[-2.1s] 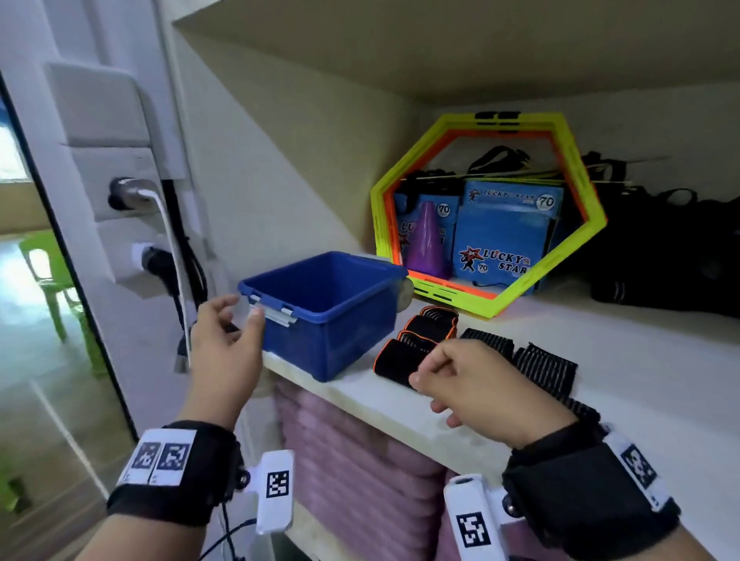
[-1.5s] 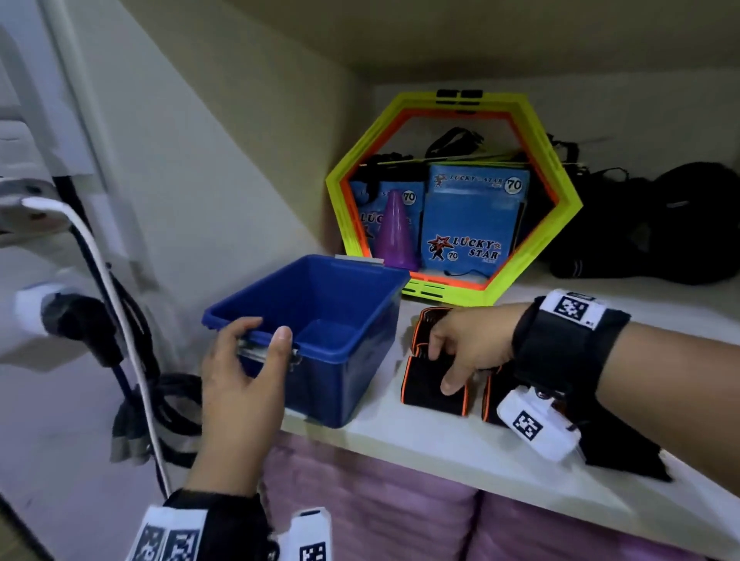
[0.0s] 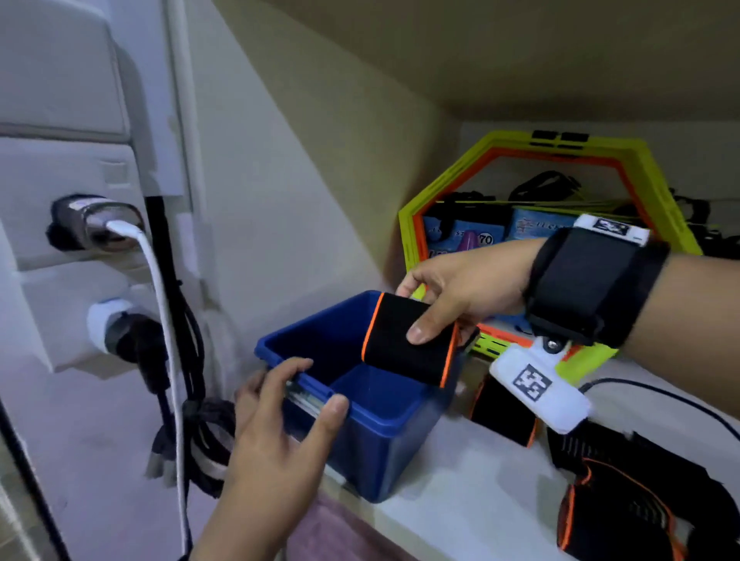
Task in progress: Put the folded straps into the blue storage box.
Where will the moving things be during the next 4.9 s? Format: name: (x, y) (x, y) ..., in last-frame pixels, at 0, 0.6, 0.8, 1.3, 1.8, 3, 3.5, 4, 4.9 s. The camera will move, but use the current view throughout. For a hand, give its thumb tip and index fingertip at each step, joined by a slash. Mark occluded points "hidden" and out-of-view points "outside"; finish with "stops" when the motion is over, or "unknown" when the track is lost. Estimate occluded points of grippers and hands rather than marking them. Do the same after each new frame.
blue storage box: (361, 391) (357, 382) (357, 380) (355, 381) (357, 381) (382, 384) (374, 384) (365, 377) (363, 359)
black strap with orange edges: (409, 339) (363, 376) (361, 376) (356, 377) (351, 378) (351, 378) (351, 378) (351, 378) hidden
black strap with orange edges: (616, 517) (616, 517) (616, 517) (616, 517) (616, 517) (594, 519) (419, 318) (379, 341) (362, 372)
left hand: (340, 405)/(315, 361) (318, 387)/(278, 331) (321, 390)/(283, 335) (322, 390)/(284, 335) (308, 348)/(291, 333) (300, 349)/(285, 328) (304, 350)/(290, 327) (308, 352)/(292, 323) (308, 364)/(283, 323)
right hand: (416, 348)/(406, 324) (366, 373)/(375, 356) unknown

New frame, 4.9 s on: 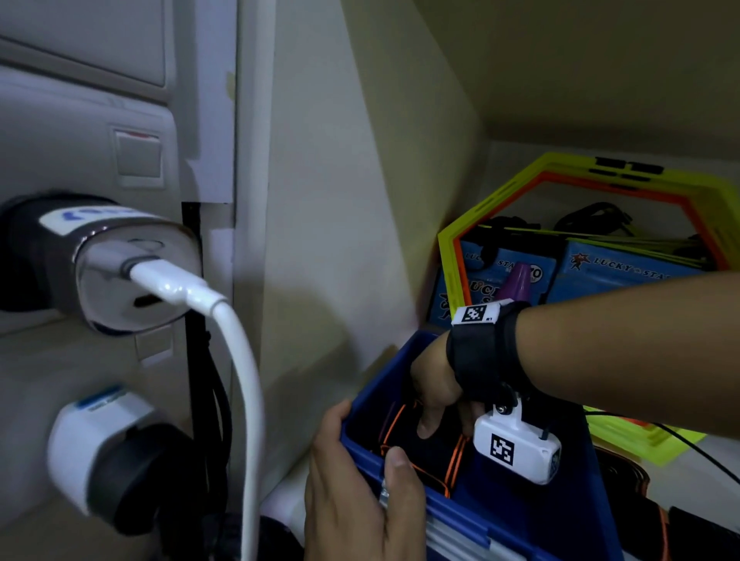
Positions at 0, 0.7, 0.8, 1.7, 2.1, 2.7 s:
blue storage box: (486, 468) (484, 484) (481, 489) (471, 479) (464, 477) (473, 480)
black strap with orange edges: (424, 446) (485, 482) stops
black strap with orange edges: (632, 503) (632, 503) (632, 503) (616, 506) (608, 511) (654, 479)
left hand: (412, 481)/(356, 400) (398, 454)/(364, 399) (393, 446)/(366, 401) (375, 431)/(377, 396) (368, 424)/(369, 394) (372, 431)/(372, 395)
right hand: (419, 427)/(435, 409) (452, 366)/(470, 366) (487, 368)/(504, 366) (622, 543)/(598, 472) (614, 530)/(582, 460) (656, 516)/(625, 462)

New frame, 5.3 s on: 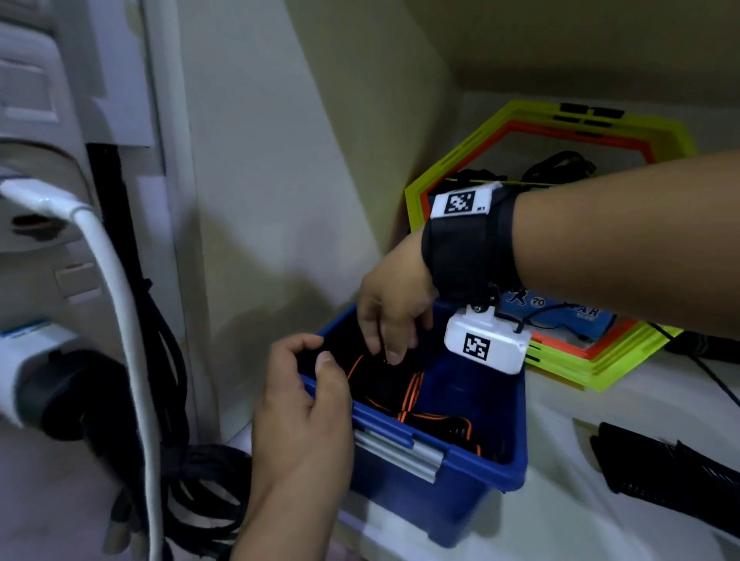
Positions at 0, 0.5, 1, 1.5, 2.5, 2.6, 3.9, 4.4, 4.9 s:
blue storage box: (422, 422) (411, 400) (406, 398) (407, 401) (418, 406) (420, 402) hidden hidden (416, 403)
black strap with white stripes: (636, 465) (636, 465) (622, 461) (605, 457) (447, 350) (446, 358) hidden hidden (447, 402)
left hand: (327, 351)/(330, 343) (321, 360)/(328, 341) (313, 362)/(325, 341) (315, 358)/(330, 340) (324, 362)/(332, 348) (325, 361)/(331, 350) unknown
right hand: (396, 359)/(384, 351) (591, 369)/(571, 358) (673, 497)/(643, 441) (654, 503)/(626, 446) (457, 352)/(437, 322) (444, 354)/(428, 326) unknown

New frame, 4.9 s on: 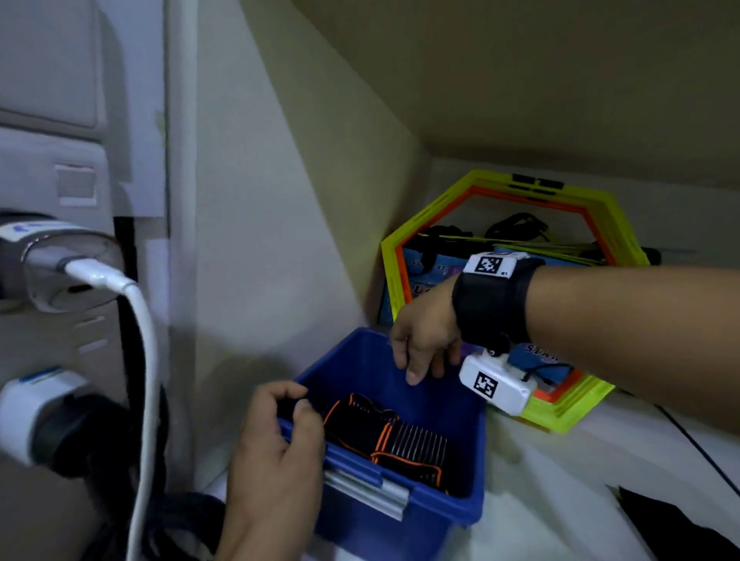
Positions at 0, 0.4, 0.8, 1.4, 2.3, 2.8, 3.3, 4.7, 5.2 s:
blue storage box: (387, 445) (392, 449) (386, 447) (379, 445) (385, 461) (390, 473) (389, 469) (391, 449) (392, 448)
black strap with white stripes: (673, 527) (673, 527) (687, 547) (678, 541) (391, 375) (343, 417) (347, 440) stops
right hand: (413, 382)/(407, 367) (577, 413)/(572, 410) (717, 555)/(657, 503) (688, 548)/(663, 523) (389, 373)/(389, 359) (335, 412)/(335, 397) (337, 429)/(338, 428) (647, 505)/(635, 494) outside

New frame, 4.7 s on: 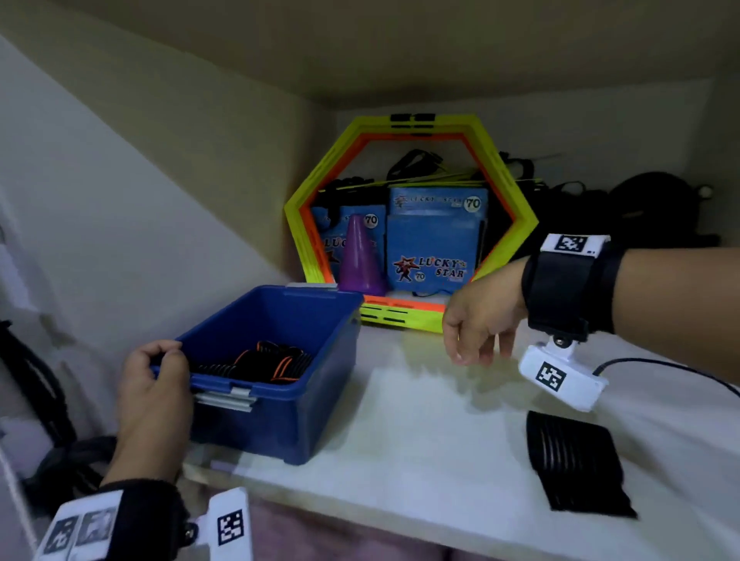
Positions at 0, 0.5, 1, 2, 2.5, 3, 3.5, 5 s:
blue storage box: (268, 370) (270, 370) (272, 369) (262, 378) (250, 374) (245, 370) (243, 372) (307, 378)
black strap with white stripes: (577, 463) (580, 465) (538, 417) (257, 307) (248, 336) (250, 348) (242, 350) (294, 353)
right hand: (461, 362)/(457, 357) (583, 488)/(566, 466) (532, 442)/(516, 425) (257, 306)/(264, 305) (262, 328)/(261, 329) (258, 339)/(263, 322) (256, 347)/(255, 337) (390, 311)/(387, 313)

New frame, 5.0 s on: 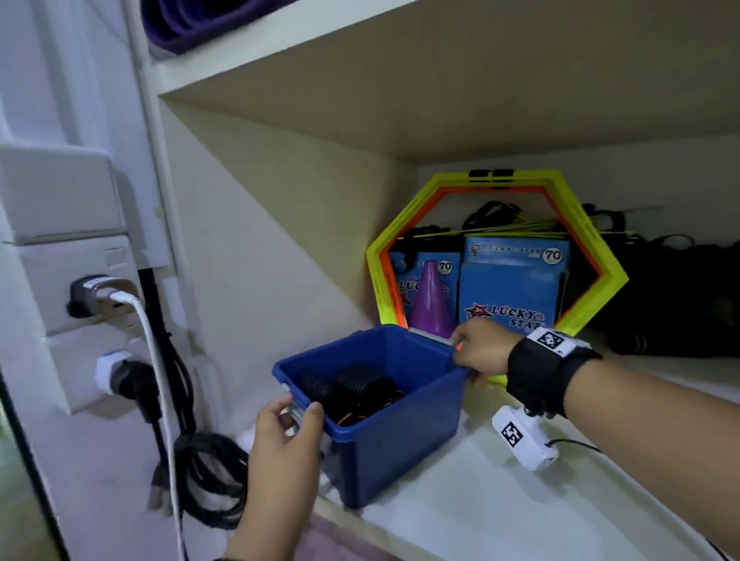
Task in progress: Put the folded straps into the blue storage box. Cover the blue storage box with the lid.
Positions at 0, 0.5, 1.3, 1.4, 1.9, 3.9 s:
blue storage box: (376, 411) (391, 419) (546, 474) (568, 474) hidden hidden
left hand: (317, 402)/(296, 392) (324, 403)/(292, 386) (417, 408)/(433, 393) (443, 405)/(460, 389) unknown
right hand: (458, 358)/(455, 359) (477, 351)/(474, 347) (669, 464)/(677, 469) (704, 476)/(713, 475) unknown

